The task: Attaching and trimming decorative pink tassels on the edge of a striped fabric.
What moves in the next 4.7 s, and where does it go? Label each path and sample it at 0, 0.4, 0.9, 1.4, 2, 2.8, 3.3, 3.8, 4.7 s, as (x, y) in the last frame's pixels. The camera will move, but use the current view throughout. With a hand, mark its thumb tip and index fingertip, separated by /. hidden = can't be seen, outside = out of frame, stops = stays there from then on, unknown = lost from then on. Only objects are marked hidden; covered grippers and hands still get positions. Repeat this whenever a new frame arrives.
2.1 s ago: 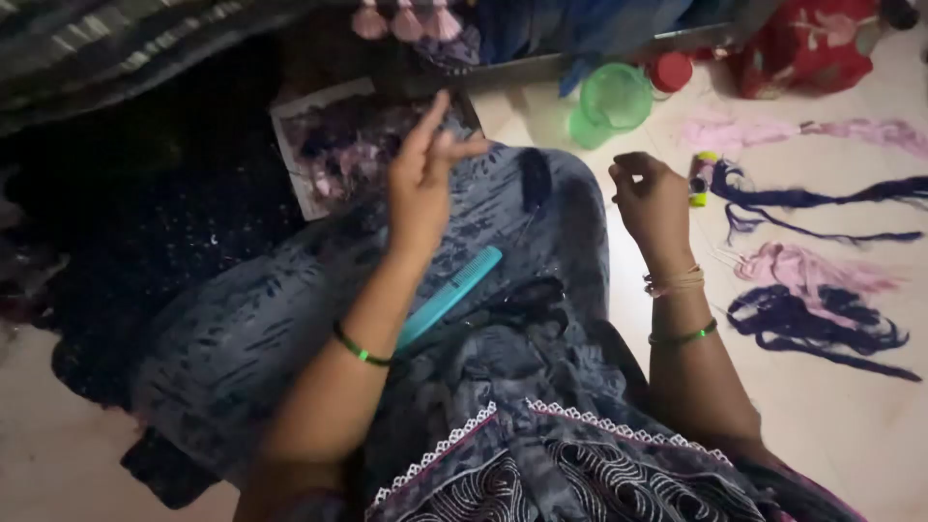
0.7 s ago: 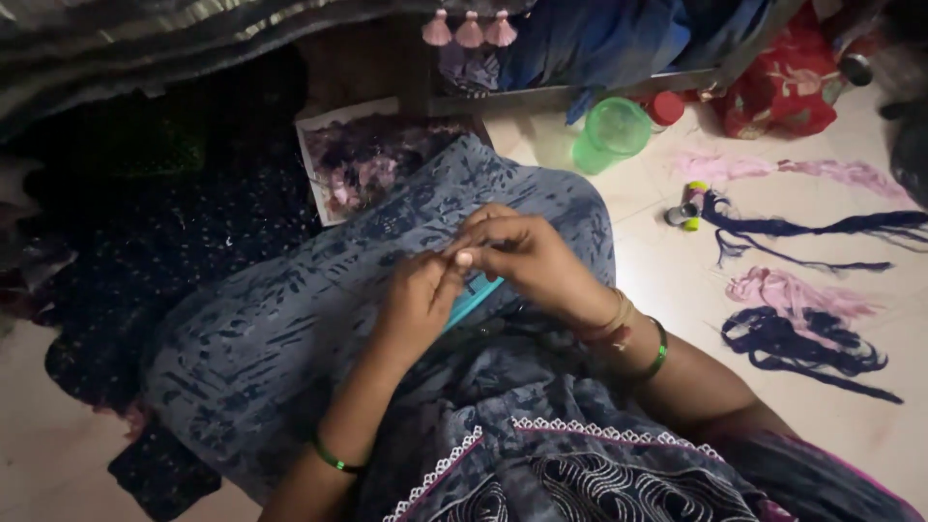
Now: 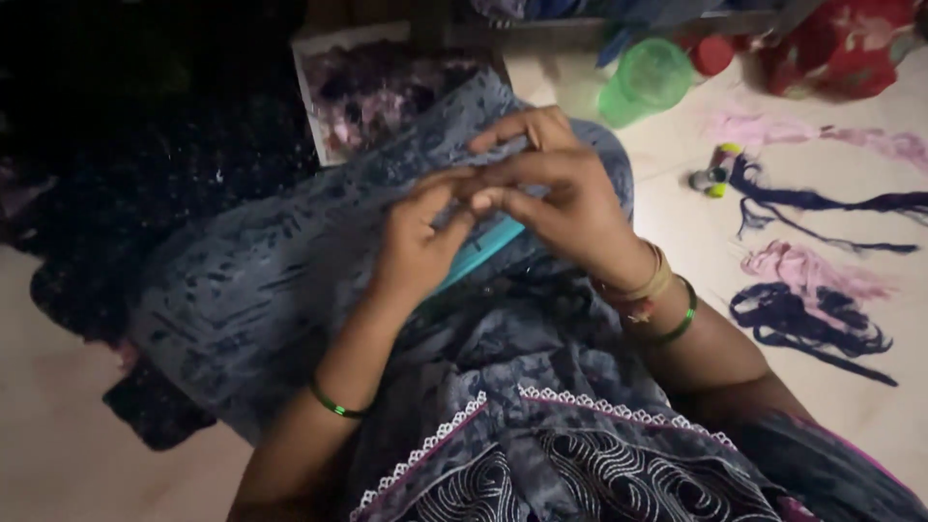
teal comb: (478, 252) (454, 272) (601, 64) (756, 180) (575, 207) (637, 182) (686, 181) (674, 183) (553, 216)
navy thread bundle: hidden (272, 211) (267, 212) (639, 117) (631, 215) (612, 219) (612, 225) (606, 230) (608, 221)
left hand: (479, 206)/(482, 184) (238, 191)/(238, 179) (208, 181)/(210, 172) (631, 96)/(629, 87) (587, 229)/(589, 231) (577, 244)/(585, 243) (573, 239)/(576, 240) (568, 241)/(570, 243) (556, 242)/(560, 244)
right hand: (482, 204)/(479, 183) (484, 273)/(460, 255) (615, 104)/(620, 94) (740, 219)/(750, 224) (660, 246)/(664, 235) (670, 227)/(681, 223) (668, 234)/(674, 238) (653, 241)/(665, 232) (611, 252)/(626, 248)

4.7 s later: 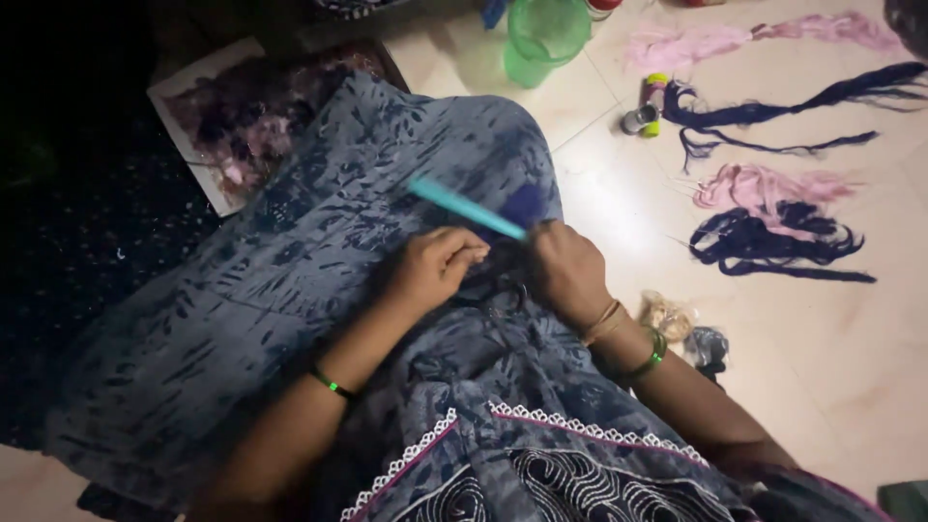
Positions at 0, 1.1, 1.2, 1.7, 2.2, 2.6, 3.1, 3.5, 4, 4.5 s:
teal comb: (473, 210) (528, 248) (558, 216) (403, 321) stops
navy thread bundle: (518, 207) (334, 228) (332, 183) (373, 258) (410, 205) (373, 206) (391, 213) (373, 192) (356, 201) (345, 210)
grey and gold striped fabric with pink tassels: hidden (106, 1) (106, 1) (106, 1) (106, 1) (106, 1) (106, 1) outside (78, 28) (68, 32)
left hand: (472, 245)/(477, 244) (378, 211)/(370, 201) (383, 172)/(369, 166) (370, 261)/(368, 253) (399, 248)/(397, 244) (394, 239)/(391, 226) (388, 250)/(379, 241) (263, 119)/(272, 101) (262, 188)/(269, 148) (262, 212)/(273, 183)
right hand: (535, 234)/(549, 226) (582, 272)/(576, 242) (626, 257)/(616, 219) (421, 272)/(397, 245) (439, 155)/(433, 152) (351, 207)/(361, 203) (397, 169)/(401, 161) (340, 126)/(338, 122) (341, 155)/(331, 158) (342, 160)/(329, 169)

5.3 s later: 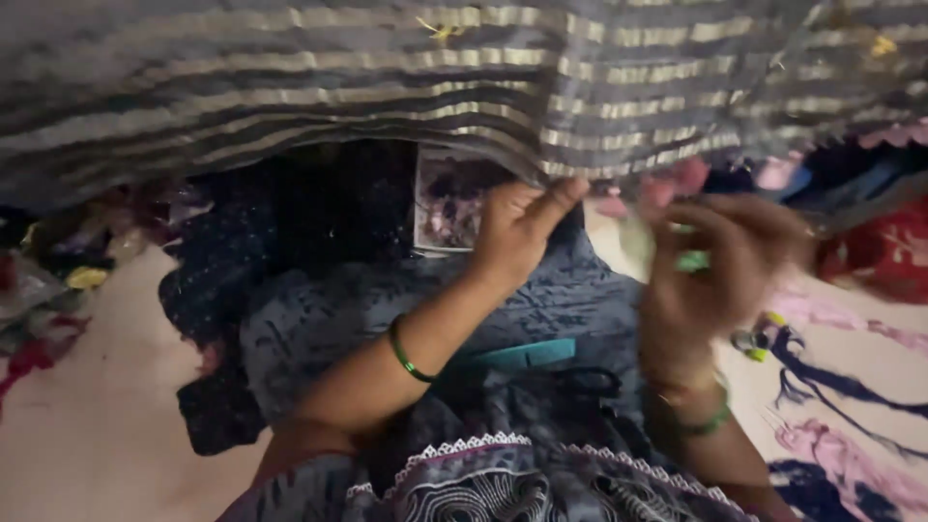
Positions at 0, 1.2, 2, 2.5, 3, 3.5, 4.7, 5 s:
teal comb: (515, 355) (515, 355) (515, 355) (515, 355) (511, 363) (675, 221) (651, 263) (656, 203)
navy thread bundle: hidden (611, 136) (559, 214) (557, 204) (554, 195) (552, 185) (548, 198) (540, 188)
grey and gold striped fabric with pink tassels: (464, 80) (488, 71) (535, 80) (562, 123) (587, 163) (504, 80) (502, 74) (513, 68)
left hand: (577, 183)/(558, 225) (546, 170)/(553, 191) (551, 212)/(557, 210) (564, 150)/(567, 176) (556, 144)/(561, 150) (568, 155)/(574, 164) (558, 156)/(534, 176) (561, 167)/(544, 179)
right hand: (662, 209)/(676, 214) (752, 36)/(749, 34) (580, 164)/(561, 169) (581, 189)/(563, 201) (504, 374)/(489, 355) (626, 230)/(603, 205) (609, 264)/(577, 263) (636, 217)/(596, 194)

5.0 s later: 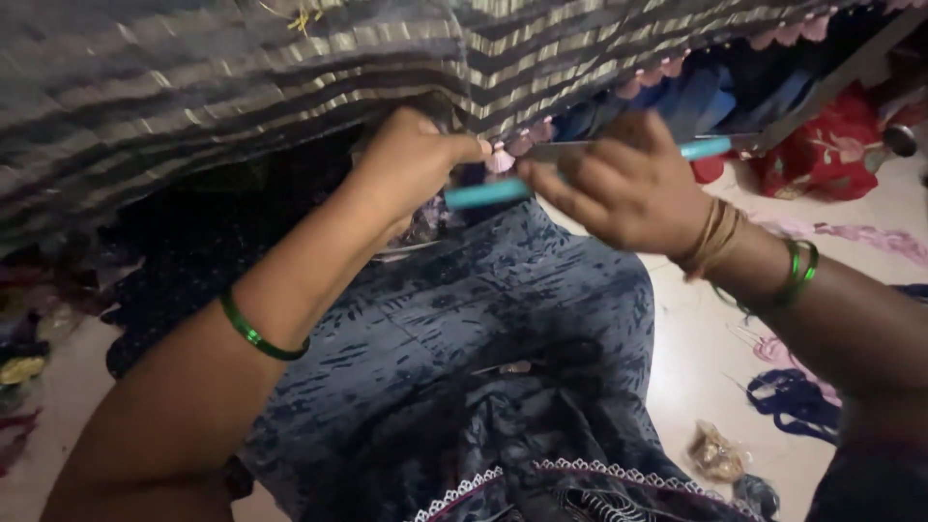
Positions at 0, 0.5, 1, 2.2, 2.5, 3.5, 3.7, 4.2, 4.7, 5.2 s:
teal comb: (580, 173) (591, 198) (585, 231) (502, 329) (423, 373) stops
navy thread bundle: (467, 177) (476, 192) (473, 191) (481, 181) (490, 194) (467, 195) (485, 182) (485, 188) (484, 195) (490, 198)
grey and gold striped fabric with pink tassels: (392, 58) (392, 61) (393, 57) (409, 61) (409, 63) (406, 47) (421, 39) (438, 31) (385, 60) (396, 79)
left hand: (483, 150)/(470, 166) (491, 149)/(484, 168) (480, 147)/(479, 169) (487, 181)/(504, 196) (492, 201)/(502, 208) (504, 174)/(501, 168) (513, 167)/(520, 179) (520, 158)/(517, 165) (462, 164)/(483, 166) (490, 186)/(496, 199)
right hand: (568, 187)/(521, 173) (562, 207)/(523, 203) (552, 240)/(527, 230) (541, 317)/(531, 297) (522, 161)/(511, 164) (514, 177)/(495, 172) (516, 193)/(508, 186) (630, 91)/(630, 82) (737, 220)/(729, 225) (500, 246)/(466, 191)

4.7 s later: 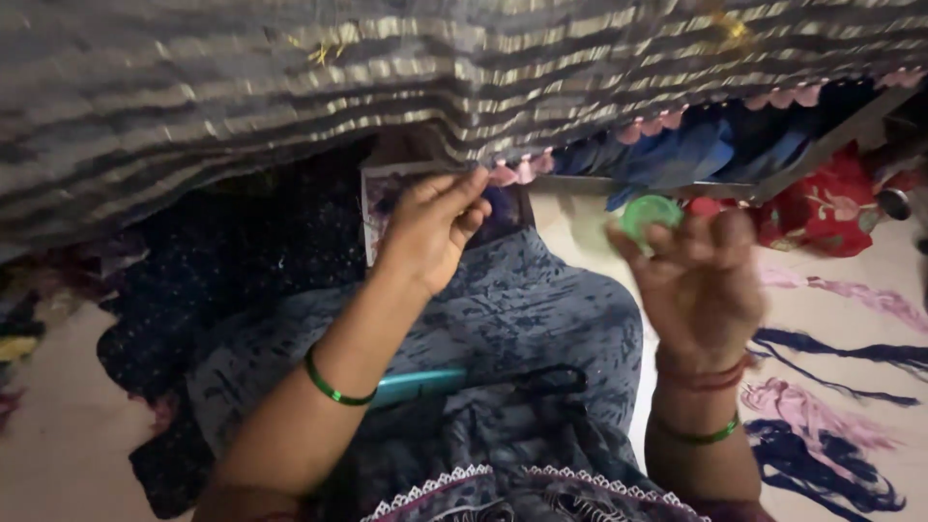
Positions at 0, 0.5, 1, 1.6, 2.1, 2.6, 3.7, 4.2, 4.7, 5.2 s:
navy thread bundle: (496, 207) (502, 210) (508, 213) (495, 218) (482, 197) (475, 189) hidden (489, 181) (493, 200) hidden
grey and gold striped fabric with pink tassels: (413, 73) (423, 91) (416, 88) (406, 71) (414, 72) (416, 91) (383, 89) (410, 89) (404, 96) (411, 91)
left hand: (477, 176)/(497, 180) (503, 199)/(508, 212) (499, 178)/(516, 190) (515, 197)/(521, 187) (506, 182)/(497, 172) (478, 171)/(482, 160) (488, 184)/(475, 168) (482, 187)/(476, 179) (464, 169)/(468, 193) (490, 209)/(481, 206)
right hand: (737, 249)/(730, 253) (508, 256)/(481, 201) (586, 254)/(590, 215) (495, 174)/(488, 165) (478, 143)/(466, 109) (540, 202)/(514, 192) (473, 158)/(471, 138) (510, 178)/(511, 174) (508, 184)/(503, 185) (493, 186)/(508, 187)

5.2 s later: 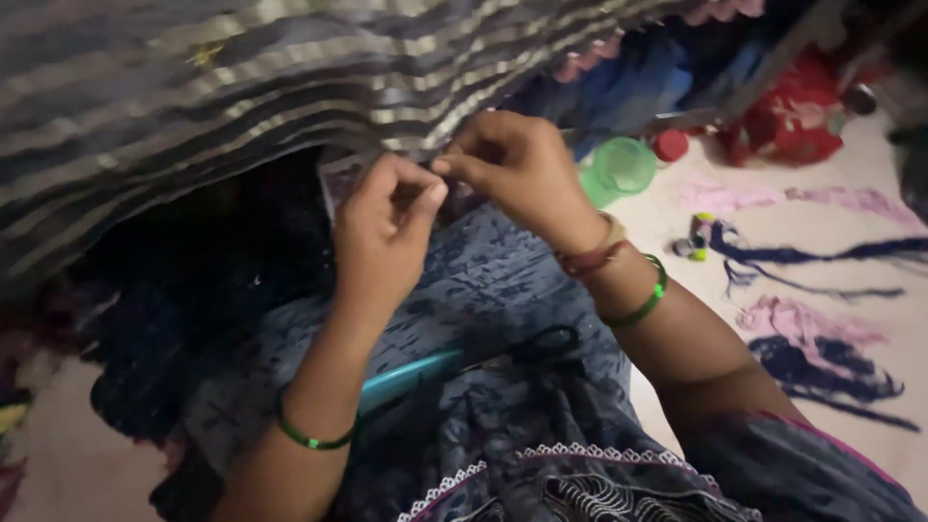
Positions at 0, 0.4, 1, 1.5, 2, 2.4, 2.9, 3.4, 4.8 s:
navy thread bundle: hidden hidden hidden (436, 175) (438, 182) (439, 187) (441, 194) hidden hidden
left hand: (445, 189)/(435, 187) (428, 175)/(424, 161) (406, 170)/(401, 159) (425, 201)/(430, 193) (426, 180)/(463, 154) (419, 175)/(438, 150) (420, 197)/(426, 177) (432, 163)/(423, 167) (434, 170)/(424, 164)
right hand: (444, 164)/(461, 161) (452, 171)/(444, 153) (433, 165)/(416, 142) (461, 134)/(436, 117) (478, 176)/(474, 158) (466, 175)/(468, 161) (470, 185)/(465, 172) (502, 188)/(461, 174) (456, 162)/(454, 138)

